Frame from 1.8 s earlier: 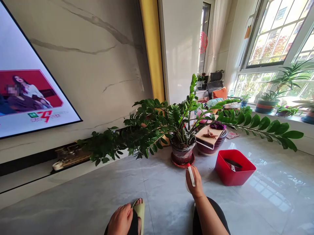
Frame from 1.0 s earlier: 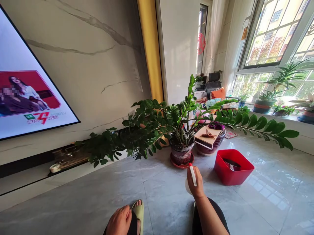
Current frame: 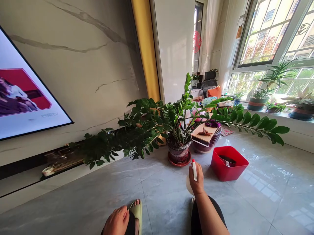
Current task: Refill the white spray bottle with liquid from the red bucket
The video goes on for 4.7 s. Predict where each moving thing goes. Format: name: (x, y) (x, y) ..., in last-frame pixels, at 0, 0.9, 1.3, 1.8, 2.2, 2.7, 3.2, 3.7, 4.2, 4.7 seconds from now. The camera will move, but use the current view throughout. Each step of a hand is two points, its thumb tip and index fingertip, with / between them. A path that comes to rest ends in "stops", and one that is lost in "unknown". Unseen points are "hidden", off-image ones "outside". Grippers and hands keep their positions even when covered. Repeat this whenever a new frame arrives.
white spray bottle body: (190, 185) (189, 185) (186, 187) (186, 186) (185, 184) (183, 188) (186, 188) stops
red and white trigger spray head: (194, 170) (196, 168) (200, 168) (198, 166) (191, 169) (182, 172) (190, 170) (192, 168) stops
right hand: (191, 167)/(191, 162) (192, 165)/(192, 164) (195, 164)/(194, 166) (193, 163)/(193, 162) (186, 165)/(185, 163) (179, 169)/(178, 173) (185, 165)/(185, 167) (187, 165)/(188, 166) stops

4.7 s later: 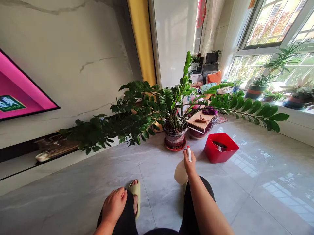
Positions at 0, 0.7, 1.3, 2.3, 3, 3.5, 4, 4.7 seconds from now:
white spray bottle body: (181, 172) (180, 173) (181, 171) (180, 170) (170, 165) (159, 167) (129, 169) (127, 173)
red and white trigger spray head: (189, 154) (191, 154) (192, 153) (192, 153) (195, 150) (191, 149) (171, 133) (140, 127)
left hand: (124, 191)/(121, 199) (124, 191)/(121, 199) (125, 191)/(122, 199) (125, 191)/(122, 199) (121, 194)/(119, 202) (118, 198)/(118, 204) stops
right hand: (184, 151)/(185, 152) (186, 150)/(185, 152) (188, 150)/(186, 152) (188, 149)/(187, 148) (195, 145)/(196, 143) (192, 142)/(191, 140) (157, 133)/(155, 122) (121, 127)/(131, 118)

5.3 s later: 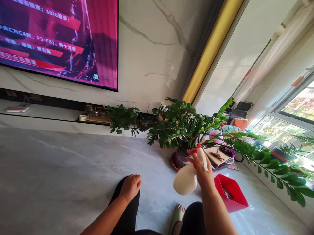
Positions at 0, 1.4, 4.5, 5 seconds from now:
white spray bottle body: (185, 179) (190, 197) hidden (179, 177)
red and white trigger spray head: (201, 157) (203, 178) hidden (185, 170)
red square bucket: (230, 194) (230, 194) (224, 187) (217, 186)
small saucepan with pale handle: (228, 193) (228, 193) (224, 184) (216, 182)
right hand: (194, 152)/(192, 149) (196, 171)/(193, 169) (220, 189)/(218, 191) unknown

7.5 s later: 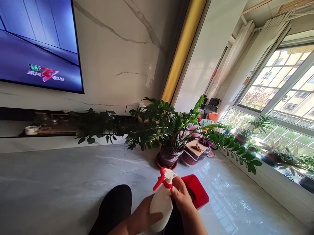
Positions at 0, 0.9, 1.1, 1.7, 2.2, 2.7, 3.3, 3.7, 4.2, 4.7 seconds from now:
white spray bottle body: (161, 208) (161, 209) (162, 207) (161, 205) (160, 205) (159, 205) (157, 201) (155, 201) (154, 200) (157, 197)
red and white trigger spray head: (167, 177) (168, 180) (169, 182) (160, 182) (164, 186) (166, 183) (189, 171) (205, 170) (189, 168) (153, 175)
left hand: (164, 219)/(167, 205) (165, 218)/(168, 202) (163, 218)/(167, 203) (160, 214)/(166, 199) (165, 211)/(166, 193) (165, 208)/(165, 194) (162, 211)/(160, 199) (159, 210)/(158, 198) (157, 207)/(157, 194) (158, 205)/(160, 184)
right hand: (170, 186)/(164, 179) (167, 192)/(164, 181) (171, 193)/(166, 182) (165, 188)/(165, 187) (164, 190)/(158, 183) (163, 190)/(160, 182) (184, 172)/(181, 173) (196, 167)/(192, 170) (185, 167)/(185, 167) (158, 180)/(155, 175)

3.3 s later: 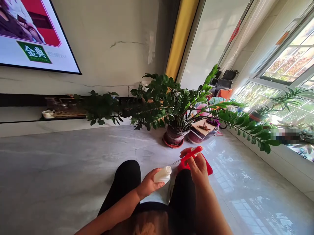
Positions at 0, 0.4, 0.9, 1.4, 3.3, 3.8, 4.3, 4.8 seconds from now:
white spray bottle body: (162, 176) (160, 175) (159, 175) (162, 172) (164, 150) (165, 150) (167, 150) (170, 152)
red and white trigger spray head: (193, 153) (212, 152) (193, 148) (157, 153) (159, 141) (160, 141) (162, 141) (164, 144)
small saucepan with pale handle: (195, 166) (195, 166) (195, 166) (195, 166) (201, 159) (199, 159) (196, 158) (202, 154)
left hand: (166, 184)/(165, 173) (164, 182)/(163, 172) (161, 180)/(162, 169) (162, 178)/(164, 161) (166, 150)/(162, 145) unknown
right hand: (188, 154)/(184, 154) (202, 149)/(197, 151) (190, 148)/(189, 147) (162, 158)/(159, 153) (205, 170)/(203, 168) unknown

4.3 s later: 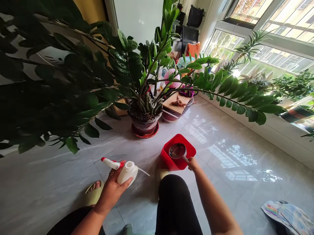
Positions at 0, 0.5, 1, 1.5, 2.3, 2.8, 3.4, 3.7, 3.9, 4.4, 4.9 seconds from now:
white spray bottle body: (128, 174) (134, 176) (132, 184) (116, 198) (171, 155) (184, 151) (185, 149) stops
red and white trigger spray head: (112, 164) (119, 165) (116, 173) (98, 188) (159, 147) (174, 143) stops
small saucepan with pale handle: (177, 151) (183, 150) (175, 156) (138, 171) (197, 132) (211, 132) (208, 131) (208, 131) (208, 131) (209, 130) (211, 131)
left hand: (130, 176)/(127, 163) (135, 179)/(133, 164) (134, 191)/(134, 174) (119, 208)/(120, 186) (175, 162)/(172, 150) (188, 155)/(184, 146) stops
right hand: (183, 160)/(187, 162) (191, 168)/(192, 166) (193, 191)/(194, 177) (168, 233)/(171, 195) (238, 175)/(223, 157) (237, 160)/(231, 154) (233, 157)/(228, 152) (233, 157)/(228, 152) (233, 157)/(228, 152) (234, 157)/(229, 152) (236, 159)/(231, 153)

